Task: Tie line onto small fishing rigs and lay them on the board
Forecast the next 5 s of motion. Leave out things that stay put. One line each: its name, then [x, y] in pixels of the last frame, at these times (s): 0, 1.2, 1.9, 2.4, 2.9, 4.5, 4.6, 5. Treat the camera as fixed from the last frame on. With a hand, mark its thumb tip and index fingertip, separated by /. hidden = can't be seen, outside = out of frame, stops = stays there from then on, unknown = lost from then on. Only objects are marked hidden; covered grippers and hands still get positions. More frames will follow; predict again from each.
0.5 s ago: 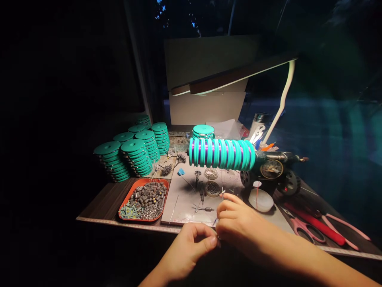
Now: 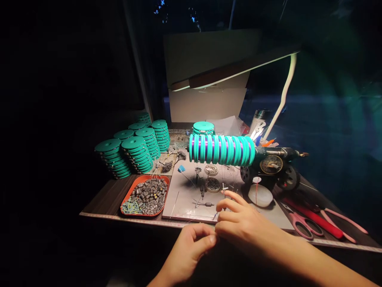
small fishing rig with red line: [215, 234] [213, 239] [213, 242] [209, 236] [209, 241] [238, 258] [231, 255] [203, 237]
left hand: [221, 238]/[216, 246] [218, 242]/[215, 252] [216, 242]/[220, 255] [214, 241]/[218, 251] [215, 246]/[214, 252] [239, 261]/[238, 266] [232, 258]/[231, 263] [202, 237]/[200, 243]
right hand: [219, 226]/[220, 235] [215, 235]/[217, 247] [213, 239]/[211, 240] [209, 237]/[211, 241] [210, 238]/[211, 242] unknown

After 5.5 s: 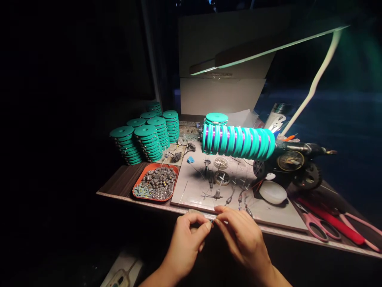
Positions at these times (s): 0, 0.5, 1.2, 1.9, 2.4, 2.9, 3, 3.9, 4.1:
small fishing rig with red line: [213, 222] [214, 224] [207, 215] [216, 224] [223, 231] [225, 234] [225, 235] hidden hidden
left hand: [218, 222]/[211, 230] [216, 226]/[213, 233] [203, 218]/[210, 223] [214, 223]/[214, 234] [230, 233]/[221, 238] [234, 236]/[226, 239] [232, 235]/[225, 238] [208, 221]/[213, 222] [205, 219]/[214, 222]
right hand: [223, 220]/[217, 224] [224, 221]/[224, 228] [205, 205]/[213, 213] [203, 200]/[203, 203] [216, 244]/[212, 238] [225, 244]/[224, 252] [227, 246]/[223, 253] [206, 208]/[211, 221] [207, 202]/[211, 212]

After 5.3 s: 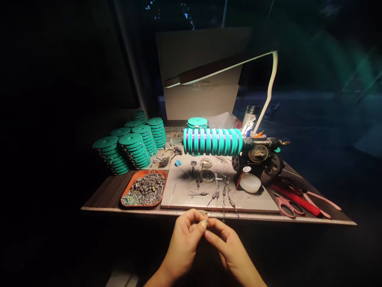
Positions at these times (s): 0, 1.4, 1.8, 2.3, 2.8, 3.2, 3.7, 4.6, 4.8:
small fishing rig with red line: [208, 222] hidden [201, 221] [203, 204] [201, 207] [208, 229] [210, 227] [194, 221] [202, 231]
left hand: [212, 220]/[207, 226] [216, 238]/[213, 236] [202, 218]/[205, 227] [196, 212]/[204, 212] [195, 211]/[204, 215] [210, 230]/[203, 236] [213, 230]/[208, 237] [192, 220]/[195, 225] [205, 238]/[203, 241]
right hand: [205, 233]/[202, 228] [204, 232]/[202, 238] [200, 212]/[202, 224] [202, 195]/[205, 203] [197, 193]/[195, 198] [208, 243]/[206, 242] [213, 236]/[218, 246] [185, 197]/[188, 204] [218, 253]/[209, 251]

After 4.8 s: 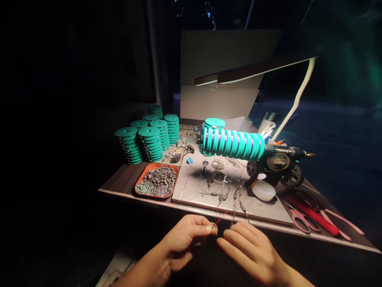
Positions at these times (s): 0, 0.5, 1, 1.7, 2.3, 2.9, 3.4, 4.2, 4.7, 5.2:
small fishing rig with red line: [215, 226] [219, 227] [218, 226] [215, 225] [217, 223] [217, 230] [222, 226] [221, 235] [223, 230] [222, 229]
left hand: [219, 232]/[215, 235] [222, 234]/[216, 237] [207, 228]/[208, 223] [216, 231]/[212, 234] [219, 232]/[217, 233] [218, 238]/[213, 237] [224, 231]/[220, 235] [226, 235]/[220, 237] [222, 234]/[217, 238] [218, 234]/[219, 243]
right hand: [232, 248]/[222, 245] [226, 247]/[220, 247] [189, 210]/[197, 219] [229, 236]/[220, 238] [226, 231]/[223, 238] [220, 231]/[216, 230] [212, 247]/[208, 236] [213, 223]/[215, 229] [230, 269]/[233, 281] [241, 253]/[234, 236]

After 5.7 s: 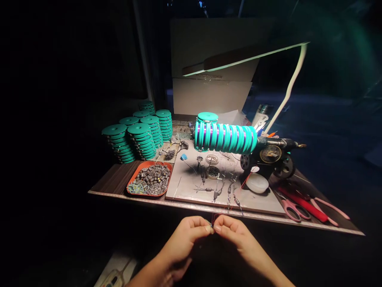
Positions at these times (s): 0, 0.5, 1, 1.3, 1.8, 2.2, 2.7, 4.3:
small fishing rig with red line: [213, 226] [215, 225] [199, 217] [203, 220] [210, 226] [210, 225] [199, 218] hidden
left hand: [216, 231]/[210, 236] [212, 229]/[212, 237] [191, 221]/[192, 216] [203, 224]/[201, 230] [210, 234]/[203, 239] [208, 231]/[207, 236] [189, 222]/[198, 220] unknown
right hand: [215, 226]/[219, 234] [218, 251]/[218, 260] [182, 195]/[185, 201] [190, 195]/[189, 198] [212, 246]/[204, 242] [212, 257]/[217, 273] [174, 198]/[178, 201] [185, 208]/[187, 215]

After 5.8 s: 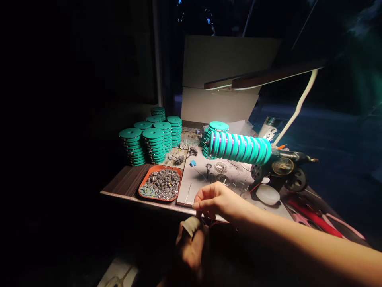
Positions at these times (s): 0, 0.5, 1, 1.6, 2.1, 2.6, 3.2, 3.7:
small fishing rig with red line: [209, 226] [220, 230] [224, 232] [223, 236] [213, 226] [214, 231] [224, 236] [226, 236]
right hand: [194, 206]/[200, 210] [235, 239]/[225, 241] [227, 250]/[220, 251] [226, 274]/outside [195, 208]/[199, 211] [210, 220]/[209, 223] [228, 253]/[219, 255] [231, 265]/[234, 275]

